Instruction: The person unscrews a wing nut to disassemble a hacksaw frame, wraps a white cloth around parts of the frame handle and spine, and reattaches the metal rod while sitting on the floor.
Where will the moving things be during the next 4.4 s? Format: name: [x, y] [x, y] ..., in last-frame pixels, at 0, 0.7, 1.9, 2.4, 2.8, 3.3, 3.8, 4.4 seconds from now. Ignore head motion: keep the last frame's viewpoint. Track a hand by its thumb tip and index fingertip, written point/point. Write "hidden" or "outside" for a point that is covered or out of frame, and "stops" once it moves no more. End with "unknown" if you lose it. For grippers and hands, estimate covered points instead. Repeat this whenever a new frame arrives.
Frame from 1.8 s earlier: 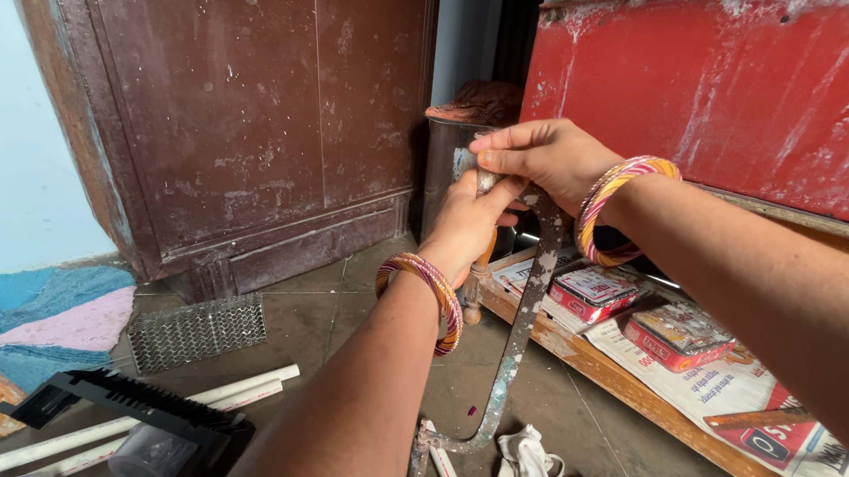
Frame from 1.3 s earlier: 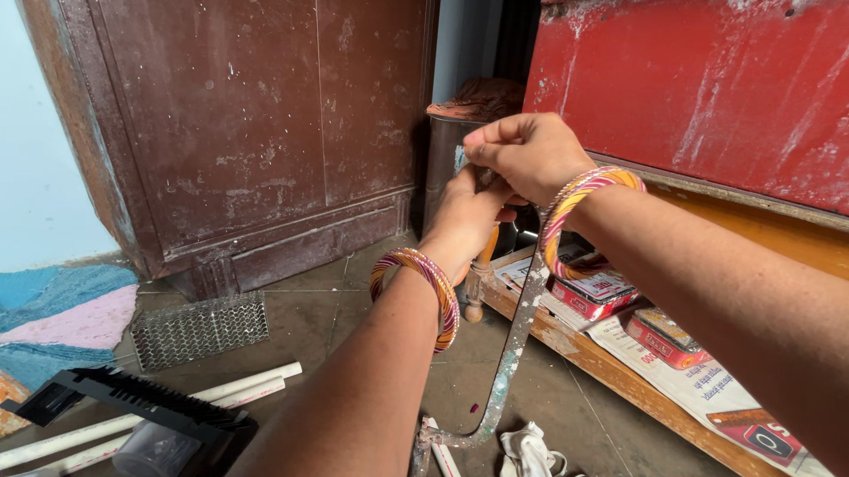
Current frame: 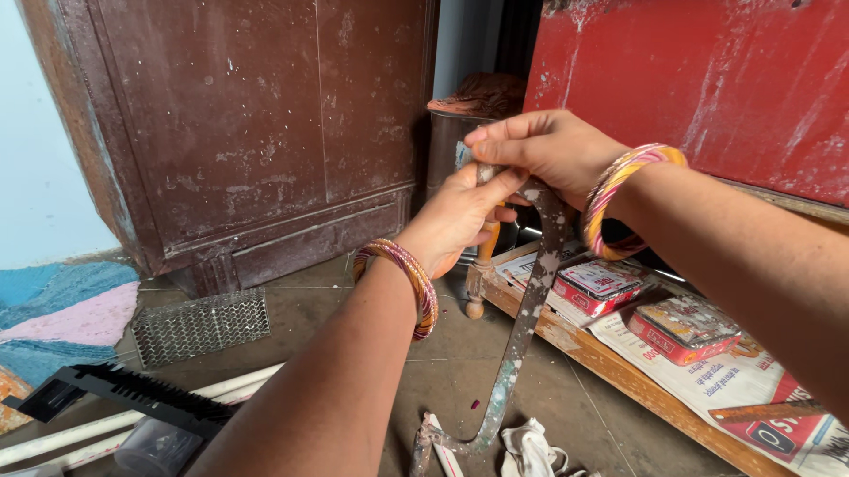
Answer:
paint-spattered metal hacksaw frame: [529, 307] [514, 301] [506, 326] [514, 307] [501, 288] [489, 300] [486, 283] [488, 282]
left hand: [519, 169]/[519, 183] [500, 169]/[492, 165] [464, 184]/[462, 156] [486, 166]/[471, 140] [475, 154]/[457, 126] [440, 153]/[440, 137] [452, 140]/[457, 144] [450, 143]/[455, 151]
right hand: [483, 148]/[473, 146] [467, 137]/[464, 135] [445, 160]/[428, 166] [463, 146]/[448, 156] [441, 112]/[437, 141] [411, 117]/[409, 112] [430, 110]/[401, 118] [411, 119]/[417, 140]

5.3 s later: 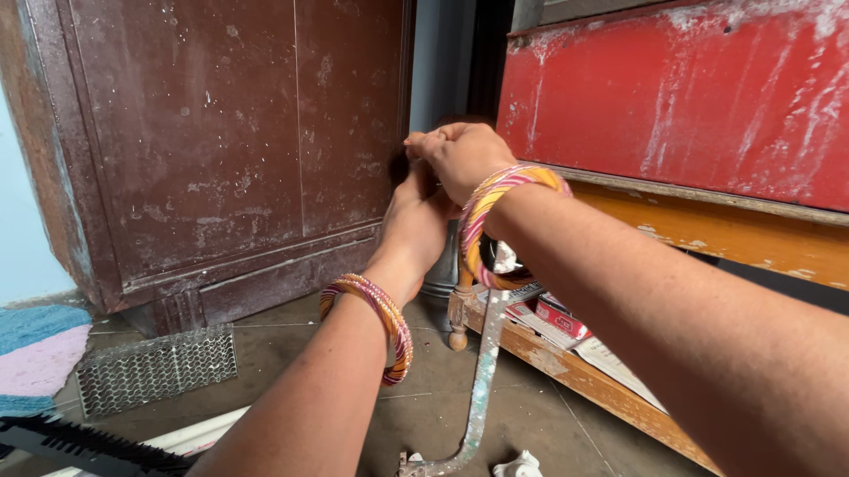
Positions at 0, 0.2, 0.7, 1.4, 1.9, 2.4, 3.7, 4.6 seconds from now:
paint-spattered metal hacksaw frame: [494, 315] [491, 305] [515, 296] [504, 311] [529, 321] [523, 340] [523, 322] [482, 382]
long white cloth: [519, 466] [519, 466] [519, 466] [519, 466] [519, 466] [519, 466] [570, 398] [502, 369]
left hand: [451, 173]/[450, 154] [456, 171]/[462, 173] [483, 174]/[485, 189] [468, 171]/[465, 185] [517, 179]/[512, 186] [503, 188]/[507, 208] [500, 170]/[498, 183] [484, 85]/[455, 100]
right hand: [417, 138]/[418, 157] [422, 125]/[407, 156] [446, 139]/[449, 141] [528, 174]/[528, 208] [519, 390]/[524, 375] outside [613, 304]/[595, 322] [481, 126]/[480, 146]

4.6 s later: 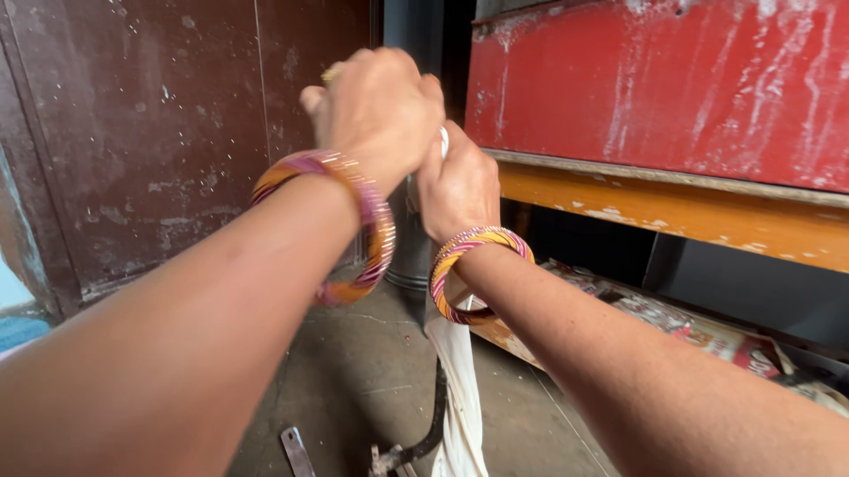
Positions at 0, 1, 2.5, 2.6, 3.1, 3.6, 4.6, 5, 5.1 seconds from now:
paint-spattered metal hacksaw frame: [439, 378] [427, 367] [433, 175] [435, 177] [429, 238] [404, 220] [433, 267] [411, 357] [414, 364]
long white cloth: [458, 364] [427, 312] [417, 328] [418, 332] [426, 348] [391, 324] [403, 388] [422, 309] [422, 325]
left hand: [427, 79]/[401, 96] [439, 111]/[415, 135] [423, 106]/[397, 136] [422, 105]/[399, 135] [394, 104]/[379, 134] [392, 112]/[388, 137] [391, 108]/[388, 141] [393, 112]/[389, 137] [396, 111]/[391, 133]
right hand: [424, 121]/[428, 141] [452, 127]/[439, 159] [467, 149]/[444, 196] [472, 162]/[449, 205] [484, 214]/[469, 257] [429, 96]/[411, 147] [464, 268]/[455, 317] [486, 101]/[453, 151] [462, 83]/[434, 135]

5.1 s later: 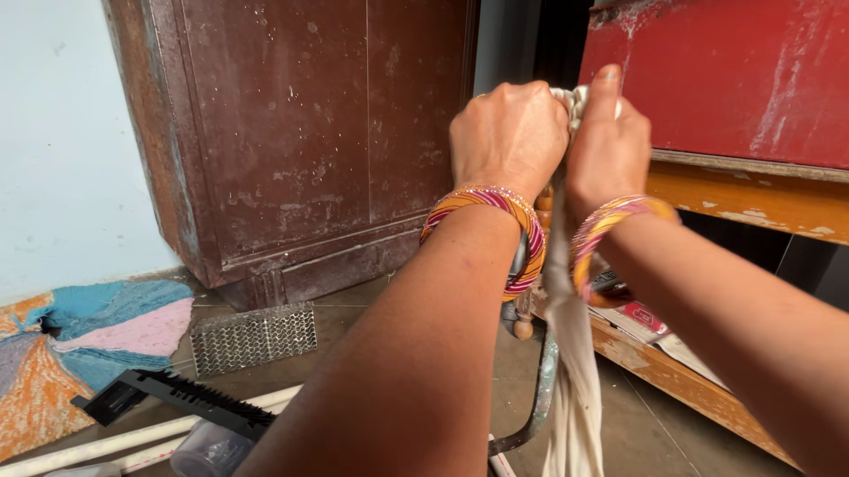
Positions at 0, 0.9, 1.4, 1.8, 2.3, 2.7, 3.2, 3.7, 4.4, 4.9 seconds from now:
paint-spattered metal hacksaw frame: [548, 355] [568, 170] [572, 198] [569, 238] [548, 277] [542, 363] [545, 388] [542, 404] [570, 195] [566, 281]
long white cloth: [573, 318] [550, 341] [545, 365] [543, 376] [555, 369] [561, 330] [560, 342] [556, 347] [552, 367] [562, 403]
left hand: [552, 101]/[539, 124] [549, 103]/[539, 123] [548, 102]/[536, 126] [546, 98]/[534, 125] [515, 102]/[503, 137] [531, 103]/[516, 124] [541, 107]/[519, 122] [546, 108]/[527, 112] [550, 107]/[532, 117] [548, 106]/[533, 123]
right hand: [625, 70]/[580, 126] [608, 134]/[574, 180] [610, 192]/[579, 238] [598, 233]/[572, 277] [588, 245]/[582, 265] [580, 74]/[550, 131] [583, 100]/[560, 146] [593, 120]/[572, 154] [605, 171]/[577, 208] [599, 247]/[581, 294]

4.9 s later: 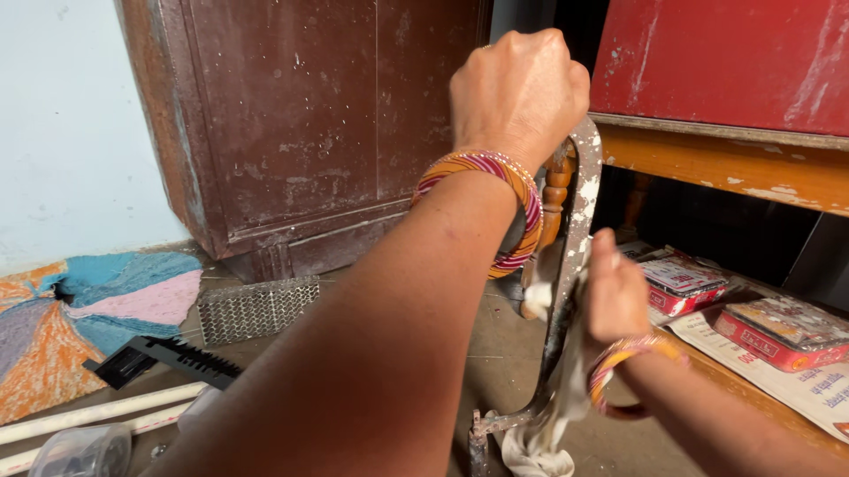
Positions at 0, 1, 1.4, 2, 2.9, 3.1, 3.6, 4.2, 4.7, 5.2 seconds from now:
paint-spattered metal hacksaw frame: [573, 258] [546, 363] [546, 379] [581, 202] [572, 327] [568, 340] [556, 376] [551, 378] [554, 395] [556, 410]
long white cloth: [564, 384] [559, 309] [559, 325] [553, 358] [594, 321] [582, 320] [566, 342] [563, 347] [561, 360] [566, 375]
left hand: [562, 64]/[545, 85] [564, 72]/[538, 85] [590, 91]/[547, 79] [610, 132]/[541, 99] [580, 85]/[554, 106] [583, 79]/[545, 106] [628, 101]/[591, 116] [603, 117]/[574, 134] [587, 126]/[560, 132] [602, 130]/[577, 141]
right hand: [610, 224]/[588, 274] [607, 72]/[578, 113] [613, 91]/[585, 129] [614, 174]/[584, 204] [638, 37]/[581, 100] [614, 60]/[567, 112] [624, 112]/[573, 154] [619, 119]/[574, 159] [607, 128]/[565, 171] [619, 159]/[573, 186]

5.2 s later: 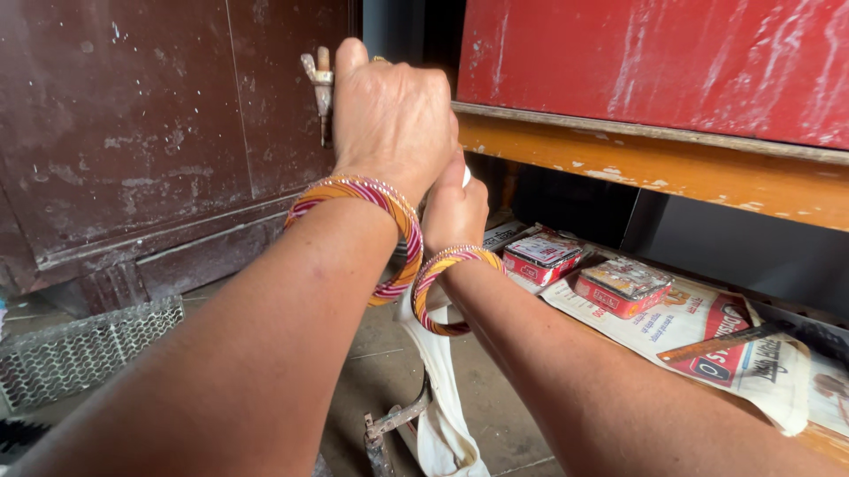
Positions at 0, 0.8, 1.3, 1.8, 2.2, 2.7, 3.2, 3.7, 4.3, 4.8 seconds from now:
paint-spattered metal hacksaw frame: [424, 391] [440, 323] [417, 368] [411, 362] [413, 380] [398, 227] [402, 271] [385, 440] [400, 377] [391, 385]
long white cloth: [435, 355] [458, 306] [413, 330] [407, 331] [418, 356] [424, 370] [444, 344] [405, 321] [403, 327] [409, 358]
left hand: [442, 119]/[420, 130] [445, 79]/[428, 90] [380, 77]/[393, 65] [367, 84]/[373, 83] [380, 79]/[369, 83] [400, 87]/[398, 93] [394, 74]/[391, 54] [401, 55]/[398, 45] [397, 71]/[392, 76] [397, 69]/[378, 86]
right hand: [462, 146]/[430, 173] [501, 66]/[439, 100] [400, 84]/[354, 129] [391, 101]/[353, 151] [398, 148]/[365, 188] [415, 182]/[383, 214] [478, 172]/[457, 203] [396, 106]/[361, 134] [389, 114]/[355, 135] [395, 150]/[359, 168]

